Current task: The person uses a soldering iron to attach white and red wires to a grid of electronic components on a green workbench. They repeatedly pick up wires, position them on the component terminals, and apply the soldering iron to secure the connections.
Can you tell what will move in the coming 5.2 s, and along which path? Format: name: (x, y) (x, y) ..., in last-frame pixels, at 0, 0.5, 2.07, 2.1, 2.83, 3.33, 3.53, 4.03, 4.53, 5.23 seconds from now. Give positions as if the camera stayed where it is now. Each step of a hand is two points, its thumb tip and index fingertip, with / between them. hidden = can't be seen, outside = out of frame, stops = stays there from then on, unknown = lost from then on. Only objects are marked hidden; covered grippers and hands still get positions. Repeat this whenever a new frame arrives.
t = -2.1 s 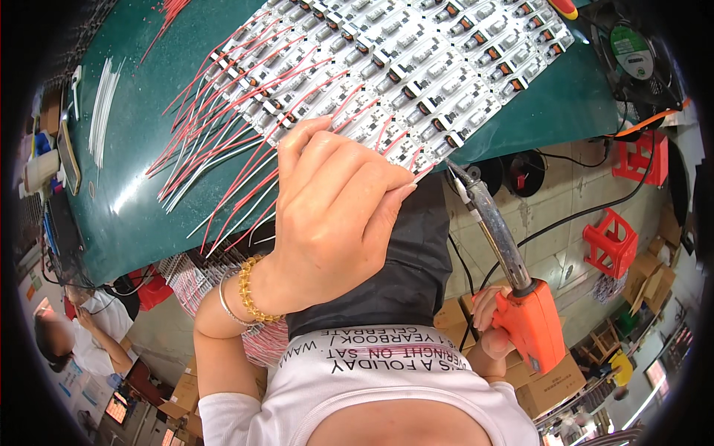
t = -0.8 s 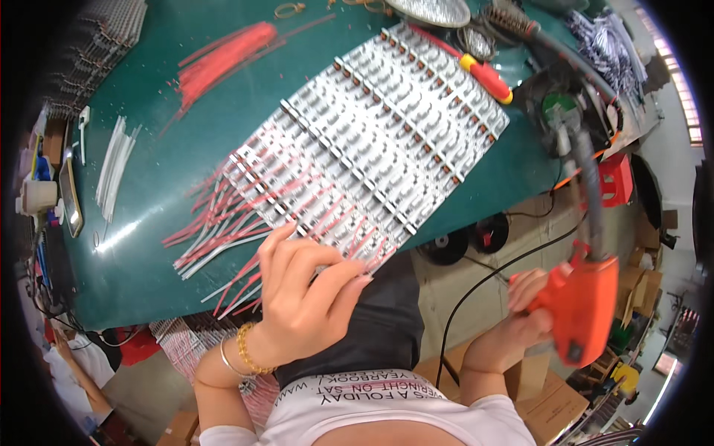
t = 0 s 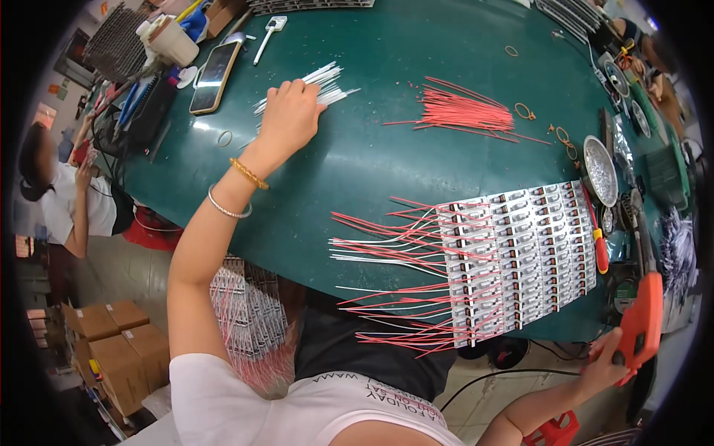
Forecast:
orange soldering gun: (643, 310) (615, 336) (568, 333) (565, 325) (558, 313) (561, 315) (561, 319) (559, 330) (558, 336) (555, 344)
small bunch of white wires: (310, 87) (305, 92) (461, 213) (463, 214) (459, 211) (459, 212) (459, 213) (458, 221) (459, 223) (462, 228)
left hand: (314, 108)/(315, 90) (311, 89)/(305, 90) (471, 187)/(459, 185) (475, 192)/(463, 189) (469, 199)/(460, 197) unknown
right hand: (620, 327)/(606, 345) (590, 344)/(604, 326) (544, 367)/(555, 321) (541, 359)/(550, 317) (532, 348)/(531, 321) (533, 347)/(536, 317) (529, 354)/(536, 320) (535, 356)/(534, 327) (529, 365)/(536, 330) (531, 373)/(530, 335)

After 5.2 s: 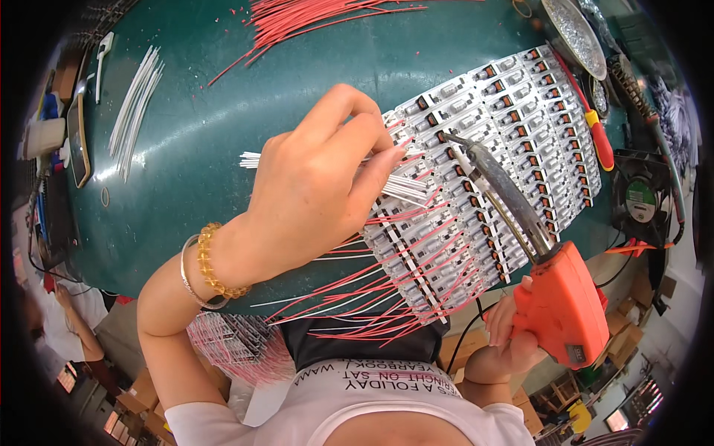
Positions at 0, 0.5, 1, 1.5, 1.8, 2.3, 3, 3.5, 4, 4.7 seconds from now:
orange soldering gun: (560, 290) (551, 284) (561, 291) (556, 296) (555, 292) (554, 295) (556, 302) (562, 309) (546, 307) (550, 314)
small bunch of white wires: (363, 180) (362, 180) (363, 179) (364, 186) (363, 188) (364, 190) (364, 189) (368, 189) (376, 196) (371, 200)
left hand: (383, 156)/(377, 151) (387, 152)/(378, 151) (394, 153)/(387, 150) (398, 170)/(392, 168) (393, 169)/(391, 162) (391, 167)/(388, 164) (393, 170)/(389, 164) (389, 178)/(383, 174) (393, 180)/(387, 179) (401, 176)/(401, 171)
right hand: (529, 344)/(526, 272) (512, 333)/(515, 285) (529, 351)/(526, 274) (529, 347)/(526, 279) (531, 337)/(520, 280) (523, 346)/(519, 283) (530, 342)/(525, 285) (529, 359)/(528, 283) (511, 342)/(511, 294) (522, 359)/(517, 289)

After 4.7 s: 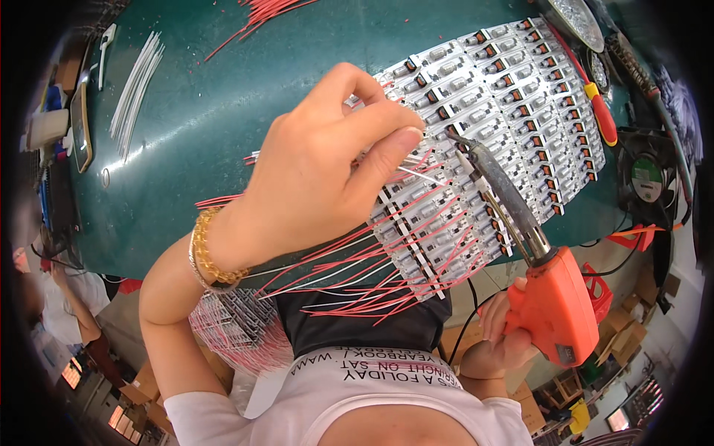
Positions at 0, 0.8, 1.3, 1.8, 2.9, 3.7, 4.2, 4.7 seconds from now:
orange soldering gun: (556, 294) (562, 297) (546, 300) (548, 302) (544, 310) (550, 316) (544, 323) (545, 329)
small bunch of white wires: (359, 163) (353, 172) (364, 177) (369, 178) (375, 183) (376, 185) (392, 200) (391, 205)
left hand: (390, 139)/(389, 132) (381, 150)/(370, 145) (402, 163)/(388, 161) (409, 161)/(391, 163) (409, 170)/(397, 170) (411, 165)/(402, 166) (419, 193)/(406, 193) (418, 192)/(405, 195)
right hand: (526, 342)/(520, 268) (529, 350)/(526, 269) (518, 349)/(513, 279) (518, 344)/(515, 278) (500, 352)/(502, 298) (517, 360)/(518, 283) (501, 373)/(513, 302) (493, 372)/(508, 306)

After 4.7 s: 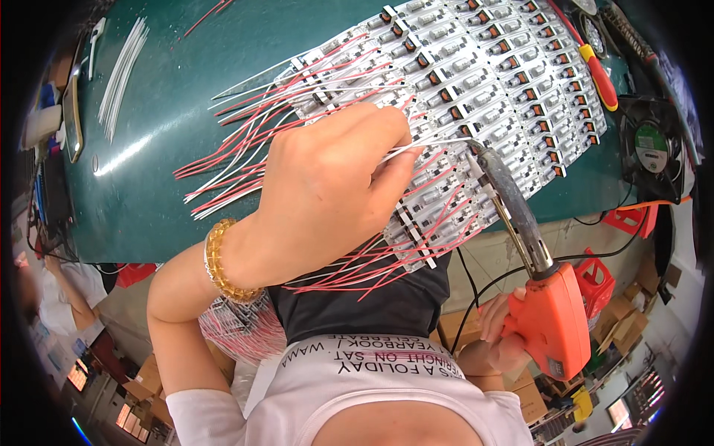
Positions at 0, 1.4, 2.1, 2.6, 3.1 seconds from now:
orange soldering gun: (551, 308) (547, 315) (526, 322) (543, 324) (531, 330)
small bunch of white wires: (374, 164) (381, 185) (392, 200) (393, 201) (388, 216)
left hand: (404, 150)/(388, 152) (409, 168)/(411, 163) (419, 182)/(419, 179) (425, 186)/(422, 178) (424, 199)/(428, 200)
right hand: (494, 355)/(510, 283) (508, 363)/(516, 281) (489, 349)/(478, 338) (503, 363)/(513, 287) (497, 356)/(482, 337)

